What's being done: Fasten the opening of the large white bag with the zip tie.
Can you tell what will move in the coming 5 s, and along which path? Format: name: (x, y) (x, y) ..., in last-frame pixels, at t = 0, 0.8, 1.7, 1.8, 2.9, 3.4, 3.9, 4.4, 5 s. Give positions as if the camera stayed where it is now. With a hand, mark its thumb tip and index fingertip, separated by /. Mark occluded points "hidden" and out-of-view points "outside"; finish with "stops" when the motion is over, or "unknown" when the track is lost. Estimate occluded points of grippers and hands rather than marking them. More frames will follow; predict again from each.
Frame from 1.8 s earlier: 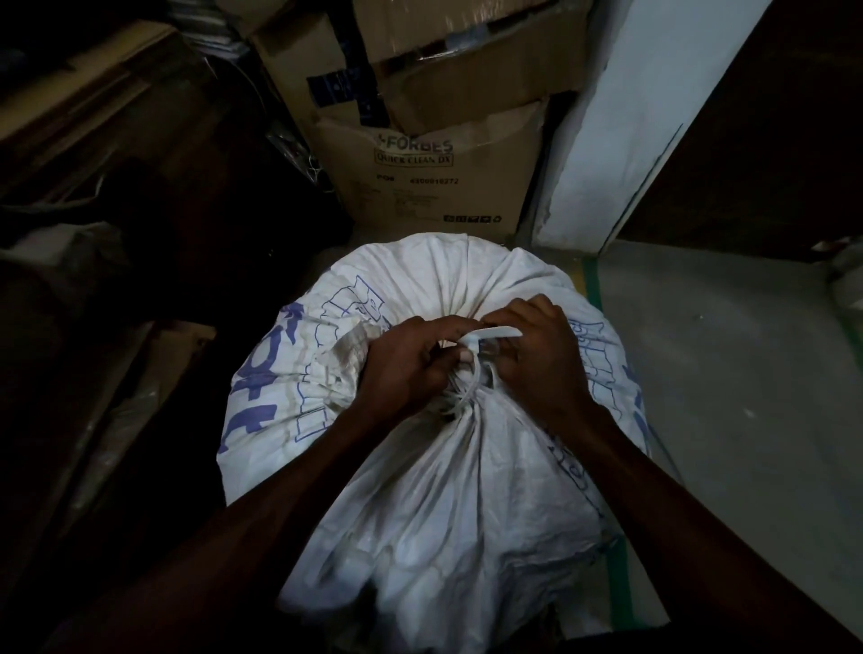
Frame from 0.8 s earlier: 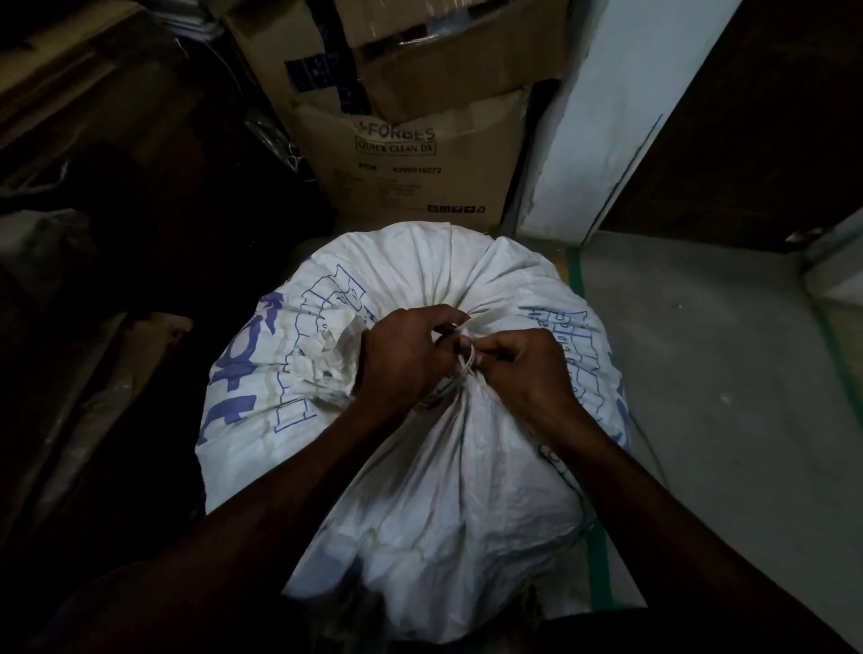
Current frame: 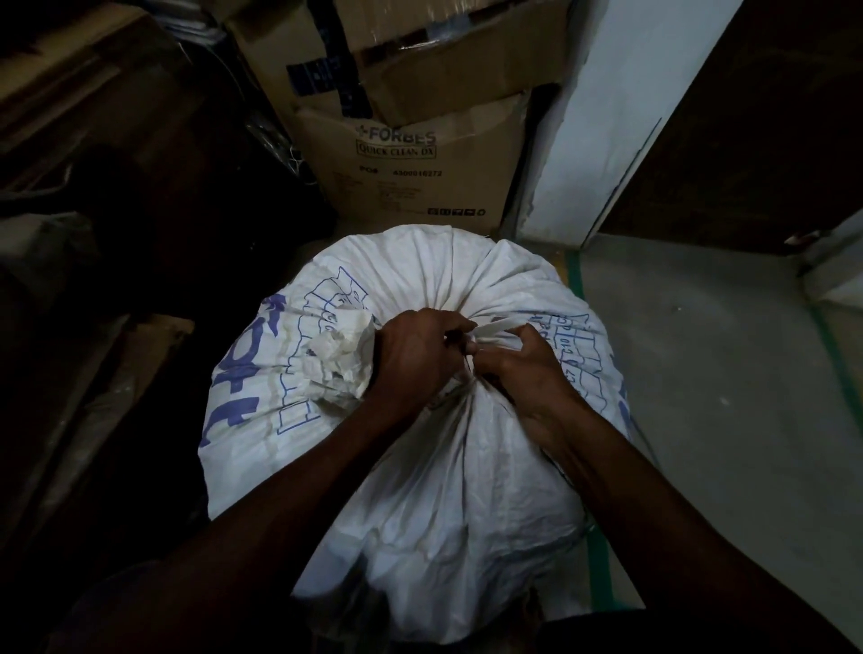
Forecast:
large white woven bag with blue print: (418, 410) (417, 413) (419, 412) (421, 412) (421, 421) (426, 428) (423, 416) stops
white zip tie: (479, 337) (470, 347) (474, 358) (477, 357) (473, 367) (484, 371) hidden hidden hidden
left hand: (463, 334)/(472, 320) (455, 359)/(469, 339) (466, 352)/(474, 335) (468, 345)/(475, 334) (451, 293)/(486, 267) (386, 420)/(364, 314) (490, 340)/(458, 311) (499, 294)/(445, 288) (448, 277)/(452, 286)
right hand: (469, 360)/(486, 329) (458, 383)/(474, 334) (480, 353)/(482, 360) (487, 351)/(492, 363) (481, 370)/(490, 375) (489, 368)/(498, 382) (482, 353)/(499, 330) (494, 370)/(501, 368) (466, 307)/(459, 312)

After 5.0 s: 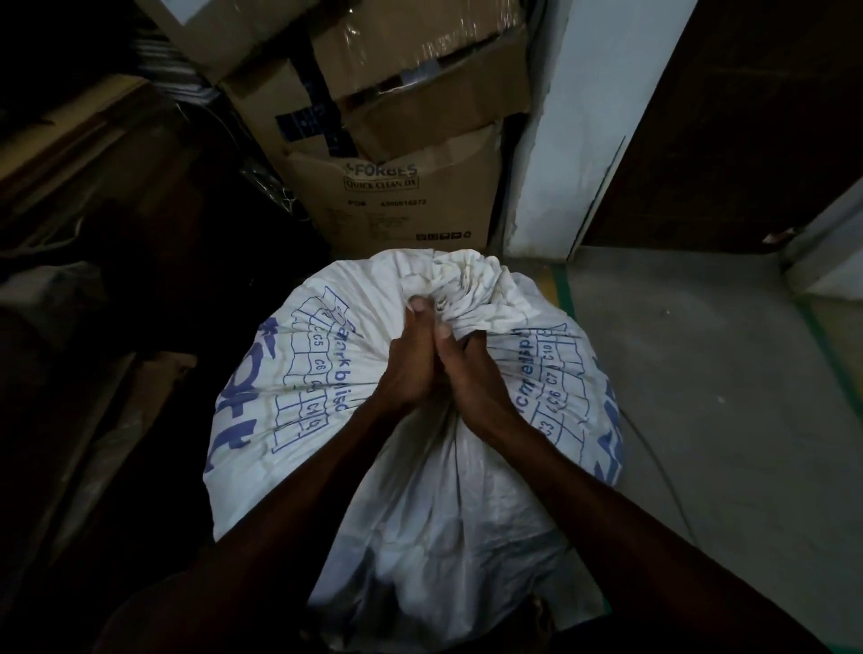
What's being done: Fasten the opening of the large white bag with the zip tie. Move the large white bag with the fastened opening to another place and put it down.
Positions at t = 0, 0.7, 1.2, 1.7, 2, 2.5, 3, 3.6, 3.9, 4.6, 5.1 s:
large white woven bag with blue print: (415, 429) (414, 427) (416, 430) (418, 428) (419, 427) (422, 431) (419, 429) (456, 298) outside hidden hidden
left hand: (425, 294)/(434, 303) (446, 338)/(429, 316) (429, 342)/(414, 321) (423, 315)/(414, 332) (427, 316)/(424, 333) (422, 326)/(409, 303) (406, 306)/(405, 293) (462, 41)/outside unknown
right hand: (441, 318)/(440, 326) (461, 304)/(443, 334) (444, 312)/(443, 339) (434, 309)/(438, 331) (447, 305)/(440, 340) (448, 305)/(450, 343) (443, 301)/(451, 336) outside/(520, 9) unknown

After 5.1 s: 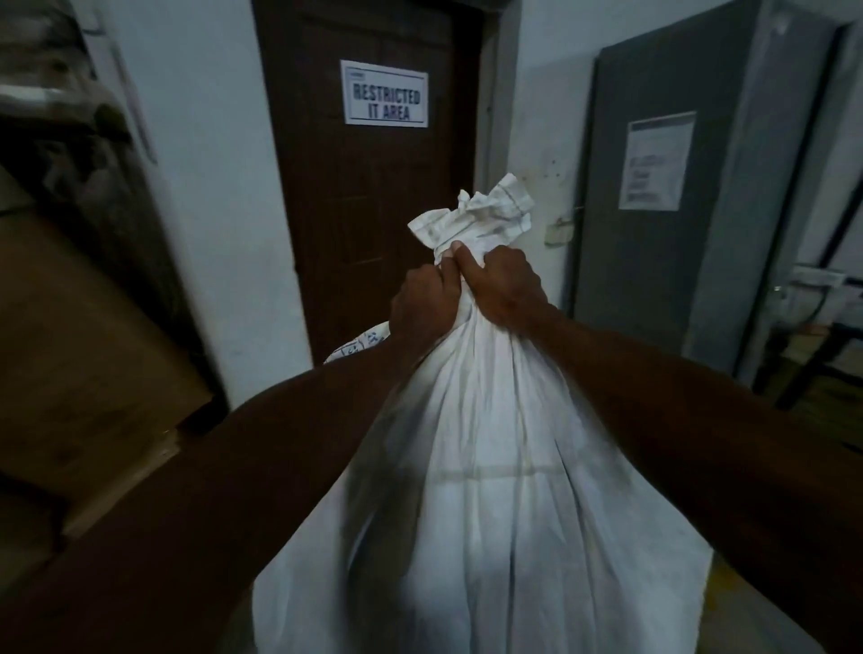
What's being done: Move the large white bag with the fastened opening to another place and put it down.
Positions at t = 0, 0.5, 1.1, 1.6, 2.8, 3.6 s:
large white woven bag with blue print: (479, 479) (583, 407) (613, 345) (626, 329) (572, 459) (568, 488)
left hand: (450, 249)/(448, 285) (568, 250)/(564, 275) (616, 226)/(606, 249) (616, 232)/(606, 250) (562, 426)/(557, 441) (565, 457)/(555, 464)
right hand: (461, 249)/(474, 278) (578, 241)/(595, 273) (620, 224)/(624, 251) (621, 228)/(631, 248) (566, 426)/(577, 440) (571, 458)/(582, 472)

